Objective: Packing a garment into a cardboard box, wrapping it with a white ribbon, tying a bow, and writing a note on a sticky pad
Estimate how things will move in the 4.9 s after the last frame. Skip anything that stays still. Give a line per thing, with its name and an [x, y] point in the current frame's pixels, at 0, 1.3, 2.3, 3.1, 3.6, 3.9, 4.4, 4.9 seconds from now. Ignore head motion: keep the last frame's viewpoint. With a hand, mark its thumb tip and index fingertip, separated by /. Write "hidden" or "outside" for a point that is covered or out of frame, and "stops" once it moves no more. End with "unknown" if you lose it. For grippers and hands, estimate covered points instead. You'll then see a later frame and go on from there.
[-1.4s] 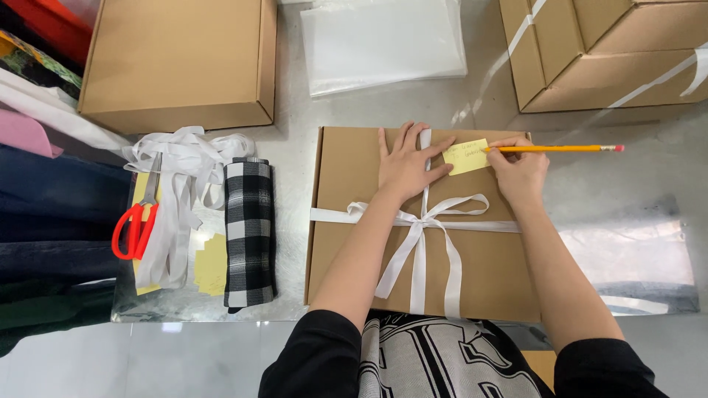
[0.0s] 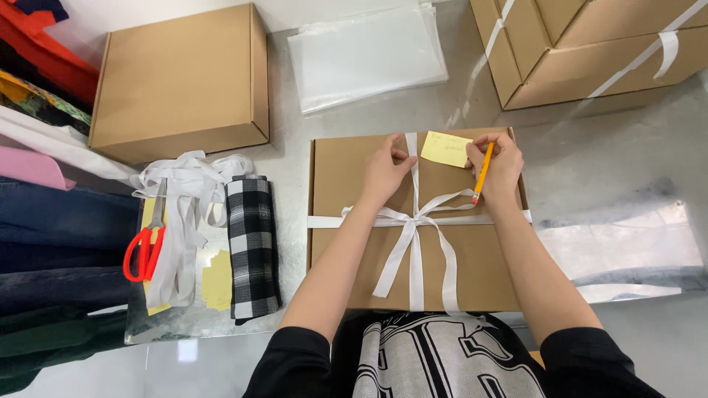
yellow pencil: [483, 172] [475, 181] [467, 181] [195, 254] [175, 274] stops
yellow sticky note with writing: [446, 149] [436, 164] stops
cardboard box with white ribbon bow: [416, 221] [416, 221] [416, 221] [416, 221] [416, 221] [416, 221] [418, 220] [399, 219]
left hand: [417, 160]/[402, 136] [415, 165]/[406, 159] [414, 197]/[421, 175] [226, 237]/[226, 236] [190, 263]/[185, 268] [200, 233]/[194, 237] [311, 234]/[315, 225] [283, 231]/[289, 210]
right hand: [470, 150]/[476, 143] [455, 162]/[456, 153] [456, 159]/[458, 147] [236, 230]/[212, 199] [241, 242]/[236, 213] [288, 213]/[286, 193] [513, 283]/[538, 288] [484, 314]/[491, 311]

